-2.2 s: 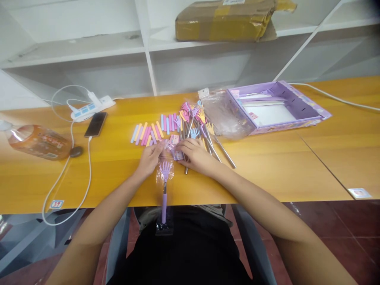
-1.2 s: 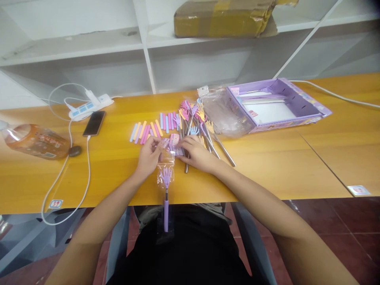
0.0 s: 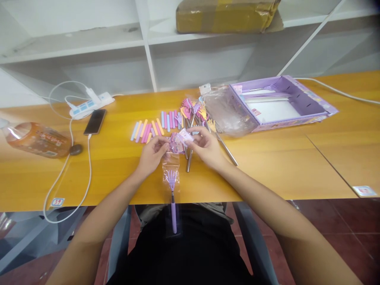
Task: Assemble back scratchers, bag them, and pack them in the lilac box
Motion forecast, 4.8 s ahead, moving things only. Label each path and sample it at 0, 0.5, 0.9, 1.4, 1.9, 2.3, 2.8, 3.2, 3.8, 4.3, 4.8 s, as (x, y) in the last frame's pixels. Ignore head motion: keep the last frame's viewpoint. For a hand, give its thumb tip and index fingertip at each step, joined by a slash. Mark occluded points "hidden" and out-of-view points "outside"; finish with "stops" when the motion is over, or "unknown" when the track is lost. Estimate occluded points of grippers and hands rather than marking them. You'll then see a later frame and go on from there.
purple back scratcher in clear bag: (173, 195) (174, 194) (174, 194) (174, 194) (174, 194) (175, 194) (175, 194) (175, 194) (175, 194) (180, 187) (180, 189)
small pink label card: (185, 136) (180, 143) (178, 144) (175, 149) (175, 148) (175, 152) (175, 156) (174, 160) (176, 161) (176, 151) (177, 152)
left hand: (171, 143)/(168, 144) (172, 145)/(167, 144) (172, 145)/(167, 144) (171, 143)/(166, 143) (170, 144)/(168, 141) (170, 146)/(167, 142) (172, 145)/(168, 143) (171, 145)/(168, 142) (172, 145)/(171, 144) (183, 161)/(183, 152) (181, 158)/(183, 153)
right hand: (185, 141)/(187, 135) (184, 142)/(189, 142) (184, 145)/(187, 145) (181, 150)/(182, 148) (183, 149)/(182, 147) (184, 150)/(179, 149) (183, 153)/(177, 152) (182, 157)/(174, 156) (181, 154)/(177, 152) (185, 151)/(180, 151) (184, 152)/(181, 153)

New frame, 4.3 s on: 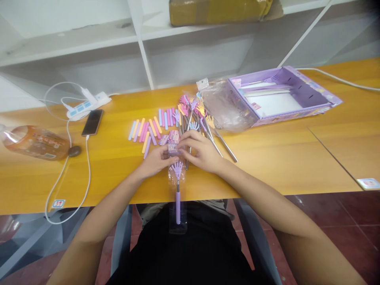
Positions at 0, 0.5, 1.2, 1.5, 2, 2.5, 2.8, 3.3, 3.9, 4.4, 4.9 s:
purple back scratcher in clear bag: (178, 186) (178, 188) (179, 190) (179, 191) (180, 190) (174, 159) (201, 108) (262, 85) (255, 100) stops
small pink label card: (173, 150) (174, 150) (176, 154) (177, 154) (178, 152) (150, 129) (193, 53) (271, 45) hidden hidden hidden
left hand: (180, 160)/(181, 150) (179, 157)/(180, 152) (179, 155)/(178, 160) (178, 155)/(176, 161) (179, 155)/(180, 156) (162, 139)/(157, 132) (159, 140)/(160, 149) (161, 143)/(156, 159) (161, 140)/(156, 159) (165, 143)/(159, 160) (165, 144)/(160, 160)
right hand: (182, 149)/(177, 149) (181, 150)/(178, 151) (177, 158)/(175, 155) (178, 157)/(175, 156) (179, 155)/(175, 153) (179, 175)/(178, 167) (201, 128)/(198, 131) (258, 92)/(259, 88) (250, 104)/(255, 103) (250, 104)/(253, 110) (256, 89)/(252, 101)

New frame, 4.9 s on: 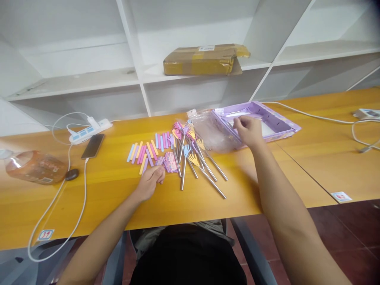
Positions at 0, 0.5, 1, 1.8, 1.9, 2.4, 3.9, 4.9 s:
light blue handle grip: (131, 153) (131, 153) (131, 153) (118, 156) (120, 160) (168, 192) (172, 204) (172, 206)
telescopic metal rod with blue claw: (185, 167) (185, 167) (185, 167) (188, 169) (187, 167) (220, 187) (222, 200) (221, 204)
left hand: (163, 166)/(158, 181) (168, 169)/(160, 184) (148, 163)/(147, 167) (120, 162)/(117, 165) (124, 167)/(122, 173) (165, 197)/(169, 197) (164, 205)/(162, 210) (160, 205)/(163, 212)
right hand: (234, 120)/(233, 129) (199, 177)/(202, 178) (186, 185)/(189, 184) (191, 182)/(194, 186) (191, 181)/(194, 186) (196, 190)/(194, 194) (205, 192)/(202, 199) (196, 196)/(196, 204)

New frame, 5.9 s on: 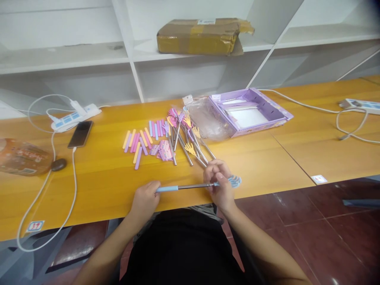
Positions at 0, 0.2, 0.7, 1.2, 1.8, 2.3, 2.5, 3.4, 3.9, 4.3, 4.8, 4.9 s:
light blue handle grip: (164, 189) (164, 188) (163, 190) (163, 190) (163, 191) (163, 191) (163, 191) (154, 204) (158, 197) (126, 189) (80, 195) (80, 195)
telescopic metal rod with blue claw: (207, 185) (205, 179) (199, 183) (193, 185) (193, 187) (191, 188) (191, 188) (190, 195) (185, 196) (176, 185) (184, 184) (185, 184)
left hand: (153, 190)/(156, 195) (153, 189)/(155, 195) (152, 193)/(154, 197) (152, 193)/(154, 197) (153, 194)/(154, 198) (153, 194)/(153, 197) (153, 194)/(154, 197) (156, 196)/(156, 213) (141, 178)/(139, 202) (99, 175)/(98, 198) (42, 184)/(48, 204) (41, 186)/(47, 205)
right hand: (216, 169)/(210, 166) (216, 163)/(209, 172) (205, 169)/(195, 181) (194, 173)/(185, 185) (191, 176)/(182, 188) unknown

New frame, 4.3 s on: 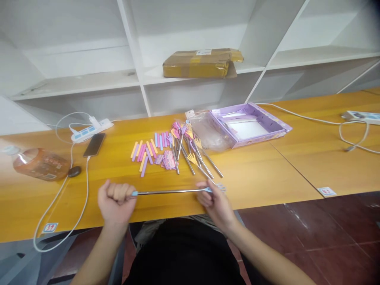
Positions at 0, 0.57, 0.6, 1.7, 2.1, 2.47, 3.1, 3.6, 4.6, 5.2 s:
light blue handle grip: (134, 193) (94, 197) (94, 197) (149, 199) (140, 203) (139, 202) (130, 194) (123, 189) (111, 189) (131, 197)
telescopic metal rod with blue claw: (179, 191) (187, 192) (188, 192) (185, 198) (180, 198) (179, 198) (178, 191) (202, 186) (191, 184) (184, 196)
left hand: (111, 179)/(109, 200) (66, 185)/(68, 203) (65, 186)/(67, 204) (151, 185)/(141, 203) (152, 191)/(143, 209) (151, 193)/(142, 209) (137, 183)/(129, 201) (109, 178)/(101, 193) (99, 178)/(92, 194) (132, 185)/(125, 202)
right hand: (208, 179)/(199, 186) (266, 176)/(264, 187) (266, 177)/(264, 187) (198, 189)/(196, 204) (187, 190)/(186, 205) (185, 191)/(187, 206) (192, 184)/(200, 199) (268, 173)/(279, 188) (260, 171)/(264, 185) (211, 188)/(216, 203)

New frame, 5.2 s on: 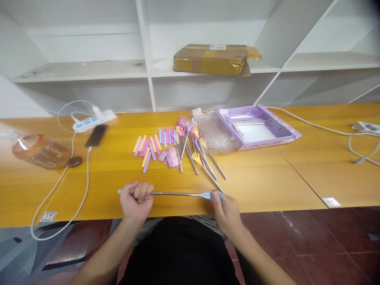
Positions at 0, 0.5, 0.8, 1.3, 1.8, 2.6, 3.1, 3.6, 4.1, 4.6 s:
light blue handle grip: (133, 192) (148, 199) (148, 195) (149, 195) (137, 190) (116, 184) (115, 185) (127, 189) (152, 196) (162, 201)
telescopic metal rod with blue claw: (187, 195) (182, 205) (180, 201) (182, 201) (183, 192) (197, 184) (196, 184) (189, 186) (184, 194) (195, 191)
left hand: (135, 180)/(127, 196) (156, 187)/(147, 203) (154, 185)/(145, 200) (155, 185)/(145, 200) (125, 179)/(117, 194) (103, 176)/(96, 188) (102, 175)/(96, 188) (130, 182)/(122, 196) (149, 185)/(142, 201) (165, 200)/(165, 206)
right hand: (216, 190)/(219, 205) (187, 203)/(193, 219) (185, 200)/(191, 213) (187, 200)/(191, 212) (212, 188)/(216, 204) (270, 179)/(268, 194) (272, 180)/(266, 185) (222, 179)/(223, 191) (200, 191)/(199, 202) (204, 182)/(205, 195)

